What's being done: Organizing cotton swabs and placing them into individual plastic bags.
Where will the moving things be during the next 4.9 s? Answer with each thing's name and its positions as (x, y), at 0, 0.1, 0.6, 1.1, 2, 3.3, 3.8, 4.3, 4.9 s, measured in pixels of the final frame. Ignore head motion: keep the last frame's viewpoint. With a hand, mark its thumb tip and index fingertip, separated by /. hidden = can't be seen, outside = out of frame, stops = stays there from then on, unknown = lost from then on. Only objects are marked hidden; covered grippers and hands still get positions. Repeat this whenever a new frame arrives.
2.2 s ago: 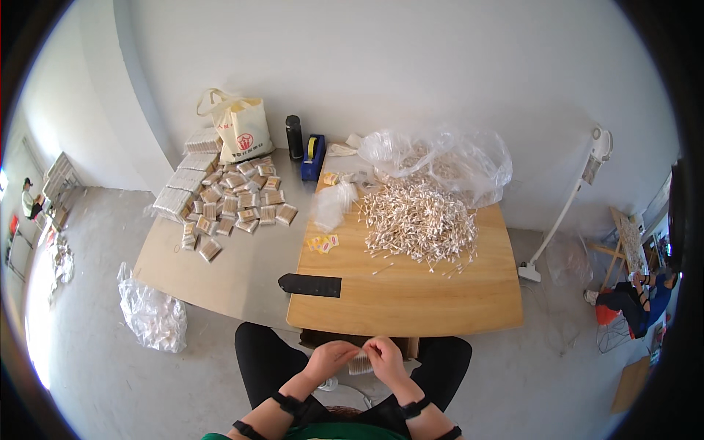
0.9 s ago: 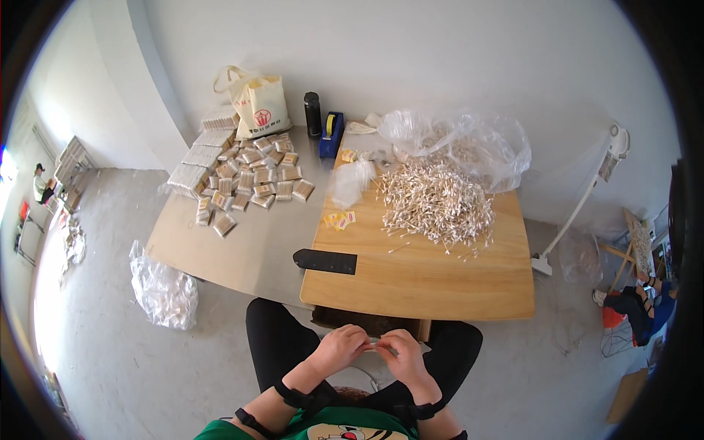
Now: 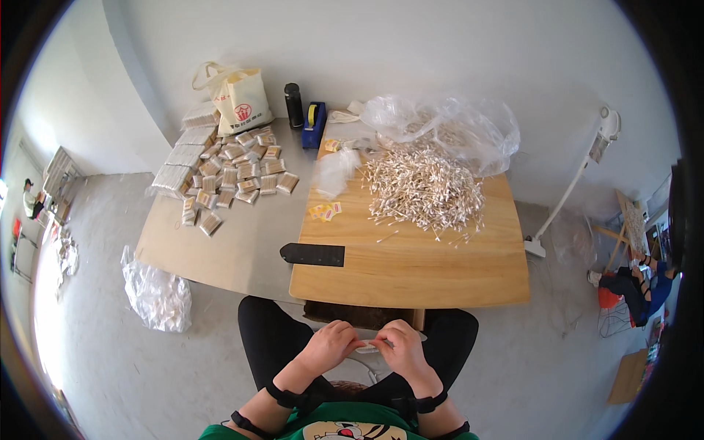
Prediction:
filled packet of cotton swabs: (367, 346) (365, 348) (358, 344) (270, 285) (253, 215) stops
small empty clear plastic bag: hidden hidden hidden hidden hidden (347, 317) (355, 317) (357, 325) (361, 330)
left hand: (362, 345)/(354, 341) (360, 347)/(349, 343) (363, 353)/(362, 339) (272, 281)/(272, 274) (337, 208)/(335, 190) (342, 311)/(340, 314) (344, 317)/(342, 320) (342, 318)/(334, 313) (362, 321)/(356, 326)
right hand: (372, 342)/(381, 339) (371, 343)/(381, 340) (357, 342)/(367, 339) (380, 279)/(387, 264) (379, 278)/(385, 263) (363, 307)/(357, 306) (364, 326)/(361, 324) (370, 323)/(372, 327) (360, 328)/(369, 331)

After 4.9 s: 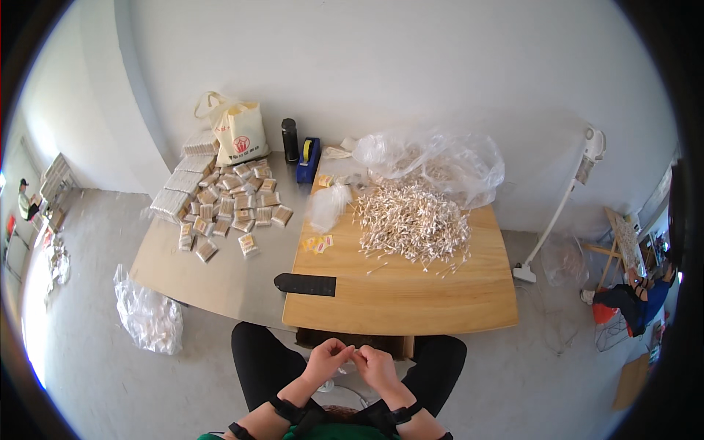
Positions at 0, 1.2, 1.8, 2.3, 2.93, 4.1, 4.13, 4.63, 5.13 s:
small empty clear plastic bag: (352, 356) (359, 340) (353, 345) (351, 358) (344, 354) (270, 293) (273, 293) (269, 287) (278, 281)
left hand: (353, 348)/(347, 353) (350, 348)/(346, 346) (349, 352)/(344, 348) (351, 362)/(349, 350) (343, 362)/(344, 344) (274, 299)/(270, 284) (274, 297)/(270, 283) (271, 293)/(269, 278) (276, 287)/(281, 275)
right hand: (351, 355)/(359, 358) (354, 353)/(358, 348) (357, 354)/(355, 348) (351, 362)/(349, 360) (339, 362)/(340, 354) (368, 304)/(372, 295) stops

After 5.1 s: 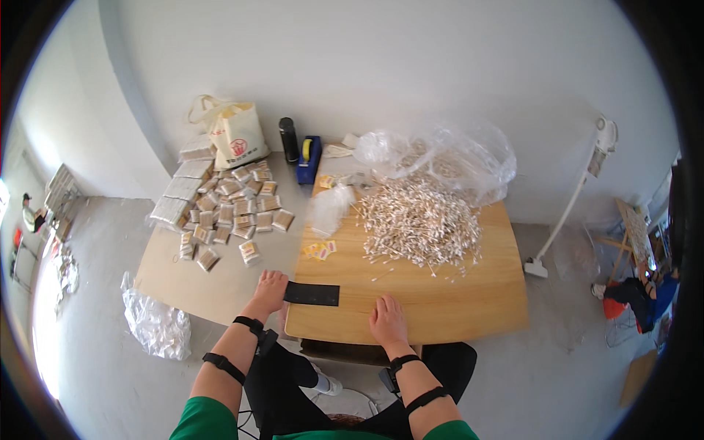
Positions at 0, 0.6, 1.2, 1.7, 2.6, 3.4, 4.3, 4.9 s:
left hand: (278, 294)/(283, 282) (284, 295)/(289, 282) (298, 299)/(310, 282) (309, 305)/(317, 286) (336, 303)/(329, 288) unknown
right hand: (374, 311)/(378, 302) (375, 310)/(379, 300) (376, 310)/(379, 300) (376, 311)/(380, 301) (376, 310)/(380, 300) (376, 310)/(380, 299) (376, 310)/(380, 300) (390, 272)/(393, 251)

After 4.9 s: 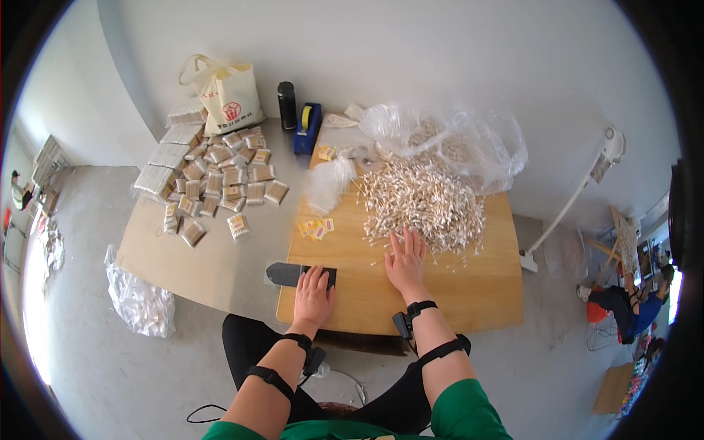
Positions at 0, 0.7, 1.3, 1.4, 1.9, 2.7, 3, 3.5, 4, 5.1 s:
small bunch of cotton swabs: (407, 238) (361, 272) (357, 288) (355, 289) (356, 287) (353, 286) (355, 285) (352, 289) stops
left hand: (332, 288)/(326, 273) (334, 285)/(328, 269) (333, 284)/(327, 268) (334, 283)/(328, 267) (344, 297)/(341, 287) (336, 290)/(335, 287) (336, 291)/(335, 287) (342, 294)/(346, 284) (341, 294)/(344, 286) (361, 299)/(355, 276)
right hand: (391, 254)/(396, 233) (353, 287)/(358, 270) (370, 290)/(370, 281) (369, 291)/(370, 283) (373, 289)/(374, 284) (373, 285)/(375, 283) (373, 287)/(375, 284) (362, 291)/(361, 287) (390, 294)/(391, 294) (359, 300)/(364, 277)

